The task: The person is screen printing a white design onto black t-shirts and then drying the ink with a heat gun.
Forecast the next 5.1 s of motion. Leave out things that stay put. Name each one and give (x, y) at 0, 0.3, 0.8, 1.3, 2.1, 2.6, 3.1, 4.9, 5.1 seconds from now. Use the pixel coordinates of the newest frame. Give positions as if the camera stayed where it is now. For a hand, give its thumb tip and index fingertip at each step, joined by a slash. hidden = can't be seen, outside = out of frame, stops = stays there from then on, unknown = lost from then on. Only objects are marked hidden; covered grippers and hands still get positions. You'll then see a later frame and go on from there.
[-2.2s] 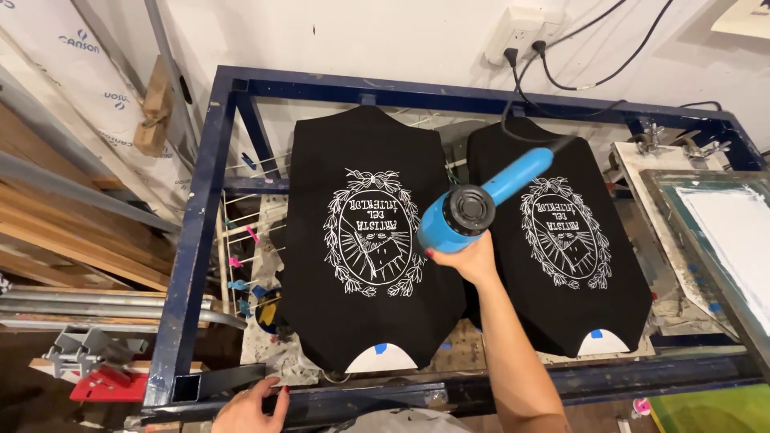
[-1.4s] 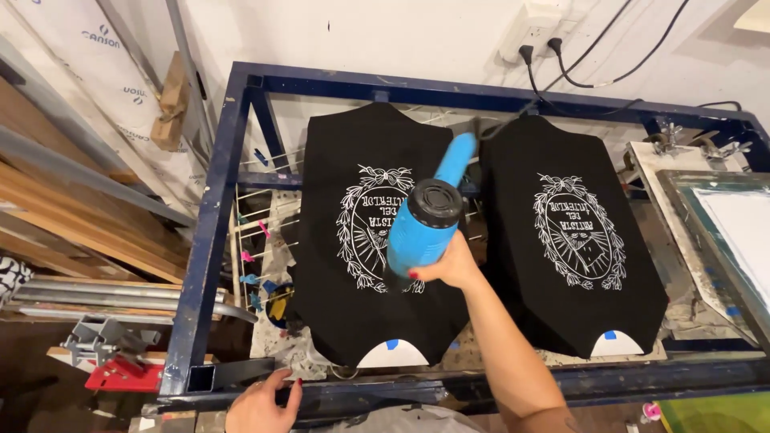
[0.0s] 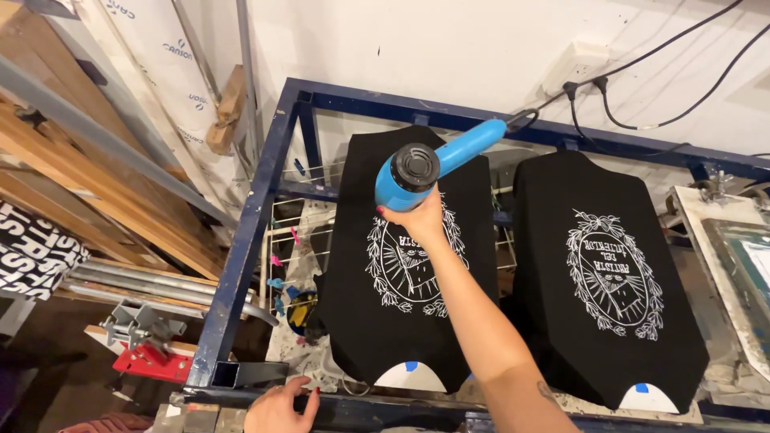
blue heat gun: (419, 171) (424, 156) (447, 168) (480, 184) (503, 212) (490, 233) (462, 209) (484, 152) (499, 166)
right hand: (380, 208)/(413, 169) (386, 188)/(424, 152) (415, 211)/(430, 179) (438, 219)/(461, 191) (465, 250)/(490, 218) (455, 272)/(468, 234) (419, 248)/(448, 213) (444, 191)/(478, 153) (458, 199)/(496, 164)

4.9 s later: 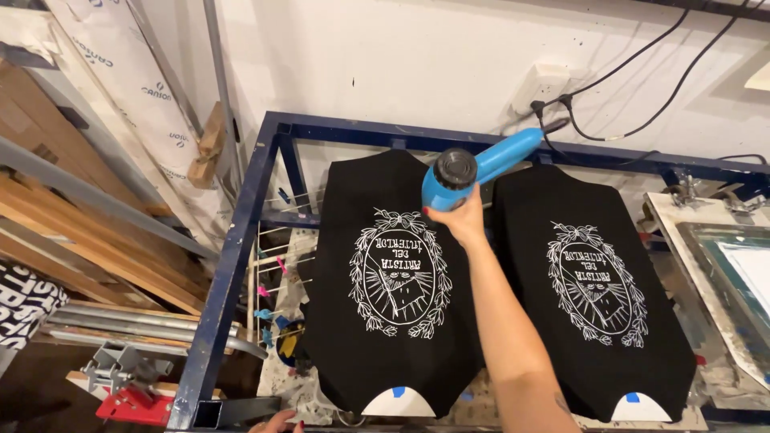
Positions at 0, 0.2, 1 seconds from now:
blue heat gun: (458, 176) (473, 189) (494, 271)
right hand: (423, 216)/(453, 177) (437, 223)/(471, 187) (467, 319)/(473, 276)

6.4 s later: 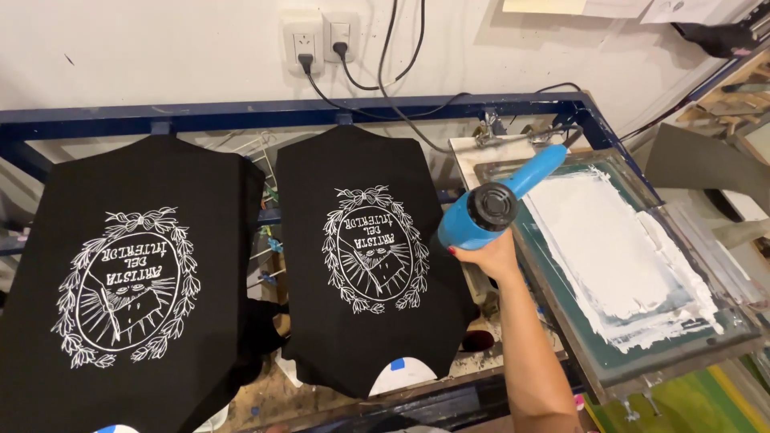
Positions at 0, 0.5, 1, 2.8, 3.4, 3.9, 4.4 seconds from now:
blue heat gun: (487, 213) (464, 245) (444, 237) (357, 153) (394, 155) (417, 182) (462, 182)
right hand: (449, 256)/(466, 214) (437, 303)/(447, 250) (413, 281)/(429, 229) (342, 206)/(345, 159) (380, 213)/(383, 168) (392, 227)/(396, 184) (447, 228)/(444, 184)

